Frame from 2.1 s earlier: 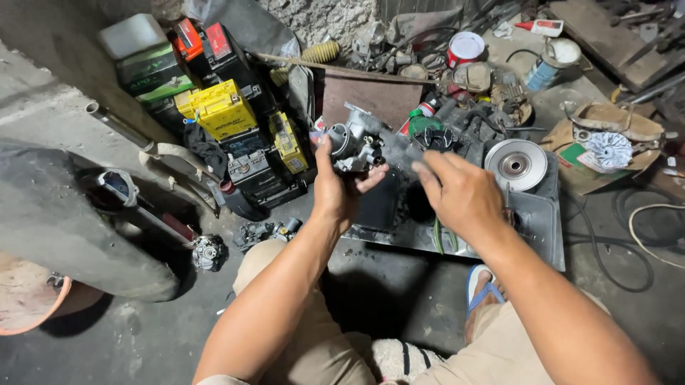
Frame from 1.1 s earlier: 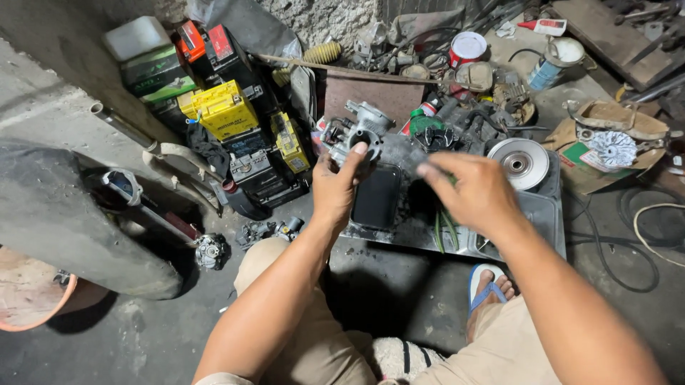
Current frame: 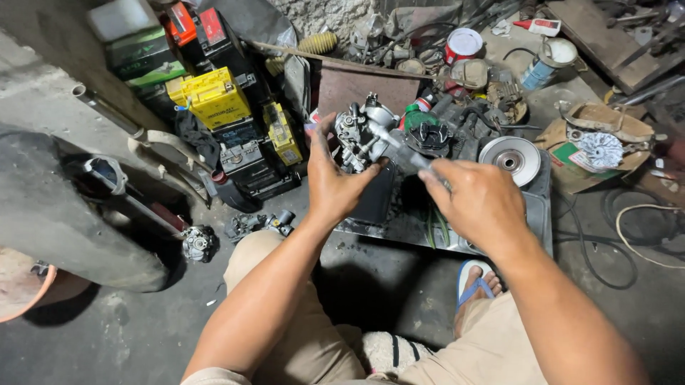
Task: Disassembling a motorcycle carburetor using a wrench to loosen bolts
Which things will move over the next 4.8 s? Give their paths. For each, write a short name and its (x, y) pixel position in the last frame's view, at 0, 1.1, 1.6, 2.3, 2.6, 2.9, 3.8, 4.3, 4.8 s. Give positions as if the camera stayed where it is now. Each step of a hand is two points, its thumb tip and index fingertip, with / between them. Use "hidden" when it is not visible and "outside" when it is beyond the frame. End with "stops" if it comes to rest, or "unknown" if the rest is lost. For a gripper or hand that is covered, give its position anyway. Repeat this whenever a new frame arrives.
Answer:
silver metal carburetor body: (362, 133) (364, 126) (364, 134) (373, 138) (367, 132) (375, 136) (377, 146) (381, 137) (385, 131)
small gray wire brush: (412, 158) (409, 166) (420, 157) (413, 154) (412, 153) (411, 150) (429, 143) (435, 141) (442, 137)
left hand: (384, 162)/(332, 112) (384, 152)/(331, 106) (391, 159)/(332, 117) (398, 166)/(341, 120) (397, 155)/(340, 119) (400, 161)/(347, 120) (396, 170)/(354, 120) (401, 167)/(362, 114) (400, 165)/(366, 107)
right hand: (425, 179)/(430, 170) (420, 183)/(428, 183) (430, 180)/(440, 172) (423, 174)/(432, 165) (423, 175)/(433, 174) (418, 171)/(430, 171) (439, 158)/(444, 150) (447, 153)/(453, 146) (458, 151)/(463, 143)

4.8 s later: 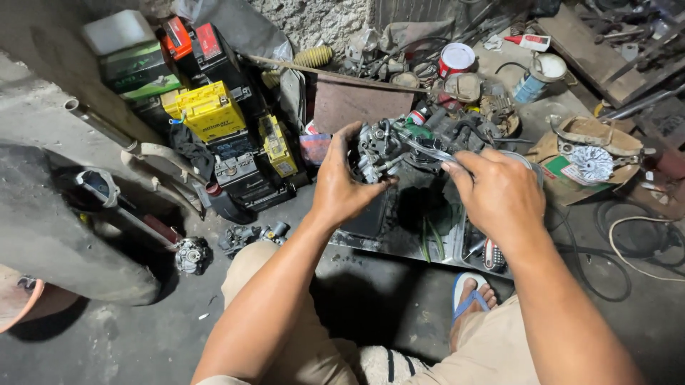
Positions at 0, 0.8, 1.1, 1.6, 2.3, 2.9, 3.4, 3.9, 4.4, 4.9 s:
silver metal carburetor body: (379, 148) (356, 150) (351, 139) (355, 131) (338, 142) (356, 152) (342, 138) (352, 151) (347, 151) (347, 144)
small gray wire brush: (436, 154) (433, 180) (437, 163) (424, 148) (413, 158) (403, 151) (415, 151) (410, 163) (382, 182) (383, 174)
left hand: (395, 181)/(360, 124) (376, 183)/(326, 131) (367, 162)/(326, 133) (364, 145)/(347, 143) (322, 135)/(342, 143) (345, 143)/(358, 150) (310, 135)/(354, 142) (315, 138)/(366, 152) (310, 143)/(351, 152) (311, 139)/(358, 153)
right hand: (451, 168)/(456, 159) (445, 194)/(451, 186) (451, 177)/(462, 173) (436, 164)/(442, 159) (428, 172)/(431, 165) (418, 165)/(422, 161) (426, 161)/(433, 163) (427, 168)/(437, 190) (397, 194)/(410, 197) (396, 191)/(407, 190)

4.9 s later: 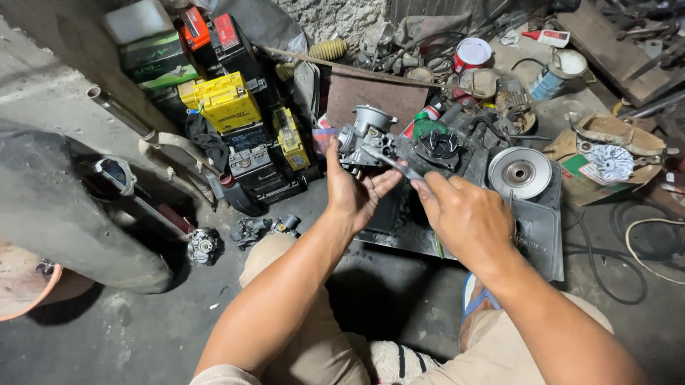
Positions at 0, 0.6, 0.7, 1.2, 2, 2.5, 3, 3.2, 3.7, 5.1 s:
silver metal carburetor body: (366, 139) (367, 145) (368, 145) (378, 153) (386, 158) (373, 148) (382, 152) (382, 152) (383, 152) (374, 144)
small gray wire brush: (404, 169) (410, 172) (411, 174) (412, 175) (419, 174) (439, 161) (415, 170) (431, 156) (435, 150) (435, 158)
left hand: (331, 133)/(376, 148) (329, 137)/(370, 155) (329, 136)/(369, 156) (332, 139)/(370, 158) (340, 139)/(387, 163) (337, 138)/(390, 158) (348, 135)/(398, 165) (347, 136)/(398, 166) (352, 135)/(391, 154) (348, 135)/(375, 145)
right hand: (417, 187)/(428, 186) (423, 187)/(436, 188) (425, 186)/(436, 183) (430, 185)/(439, 183) (430, 181)/(443, 177) (455, 172)/(467, 161) (430, 180)/(440, 172) (445, 164)/(456, 159) (449, 162)/(459, 158) (448, 166)/(452, 168)

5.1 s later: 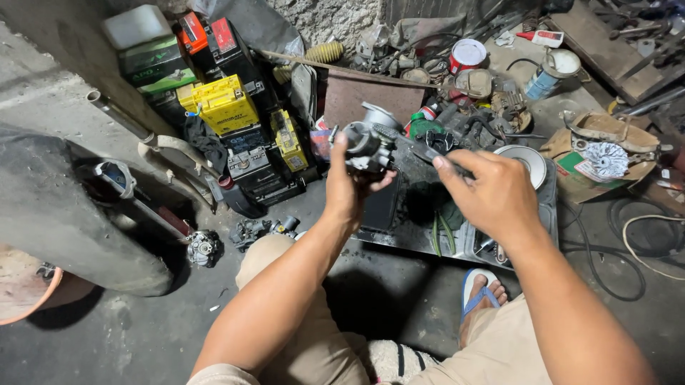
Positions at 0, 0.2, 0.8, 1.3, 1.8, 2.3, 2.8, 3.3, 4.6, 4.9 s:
silver metal carburetor body: (368, 141) (355, 138) (360, 142) (363, 142) (362, 140) (354, 137) (353, 136) (355, 136) (404, 143) (403, 147)
small gray wire brush: (428, 154) (439, 143) (430, 153) (436, 151) (442, 146) (422, 157) (413, 165) (445, 148) (435, 176) (453, 172)
left hand: (342, 132)/(370, 143) (317, 133)/(370, 147) (325, 138)/(381, 154) (331, 141)/(390, 152) (330, 141)/(389, 151) (322, 142)/(359, 140) (336, 142)/(336, 130) (380, 161)/(334, 133) (419, 178)/(373, 129) (421, 180)/(373, 131)
right hand: (441, 161)/(445, 164) (457, 152)/(462, 157) (450, 162)/(447, 159) (453, 159)/(456, 150) (457, 154)/(463, 151) (432, 179)/(445, 173) (429, 176)/(429, 194) (461, 160)/(459, 162) (442, 195)/(448, 190) (464, 191)/(470, 185)

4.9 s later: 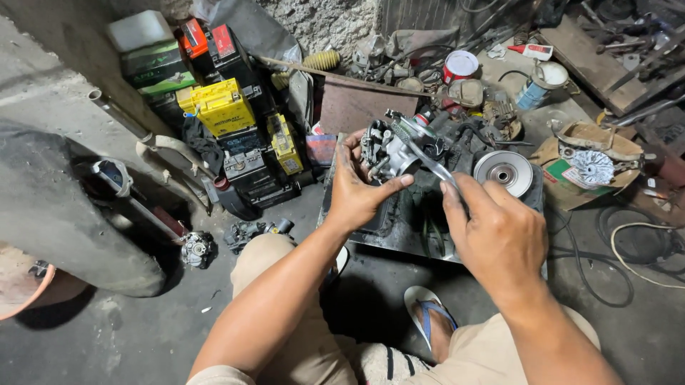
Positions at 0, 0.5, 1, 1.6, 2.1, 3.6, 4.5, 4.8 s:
silver metal carburetor body: (392, 147) (390, 148) (396, 149) (408, 157) (403, 162) (399, 145) (402, 133) (400, 134)
small gray wire brush: (437, 169) (423, 178) (444, 165) (444, 179) (453, 183) (453, 163) stops
left hand: (408, 178)/(364, 131) (407, 180)/(358, 132) (411, 180)/(370, 137) (414, 187)/(379, 149) (408, 185)/(375, 150) (416, 175)/(371, 135) (416, 164)/(376, 119) (412, 169)/(374, 121)
right hand: (447, 187)/(453, 182) (434, 199)/(442, 195) (452, 181)/(461, 179) (454, 193)/(461, 189) (467, 195)/(472, 202) (460, 180)/(467, 174) (461, 186)/(466, 181) (463, 189)/(468, 181)

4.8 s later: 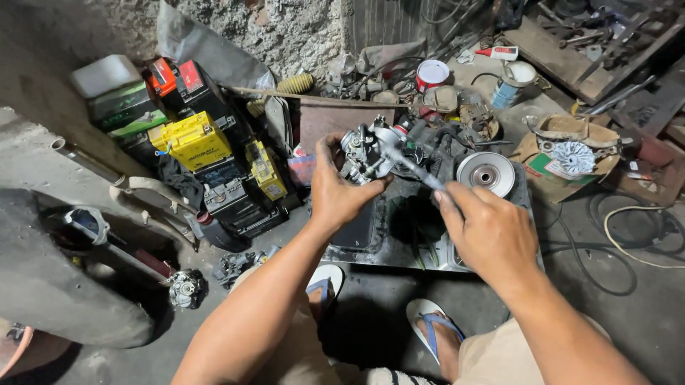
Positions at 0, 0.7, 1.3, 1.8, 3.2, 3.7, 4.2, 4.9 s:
silver metal carburetor body: (369, 150) (368, 149) (360, 143) (368, 156) (343, 148) (346, 152) (353, 149) (344, 147)
small gray wire brush: (426, 178) (427, 175) (432, 175) (424, 167) (415, 167) (408, 172) (405, 179) (393, 186)
left hand: (386, 184)/(342, 140) (387, 181)/(340, 136) (376, 174)/(329, 134) (386, 187)/(341, 141) (309, 142)/(366, 156) (313, 144)/(370, 161) (322, 141)/(350, 149) (312, 141)/(360, 153)
right hand: (439, 199)/(444, 190) (437, 191)/(442, 185) (442, 194)/(448, 187) (433, 184)/(440, 177) (430, 180)/(430, 175) (418, 183)/(419, 183) (416, 194)/(423, 189) (403, 205)/(408, 195)

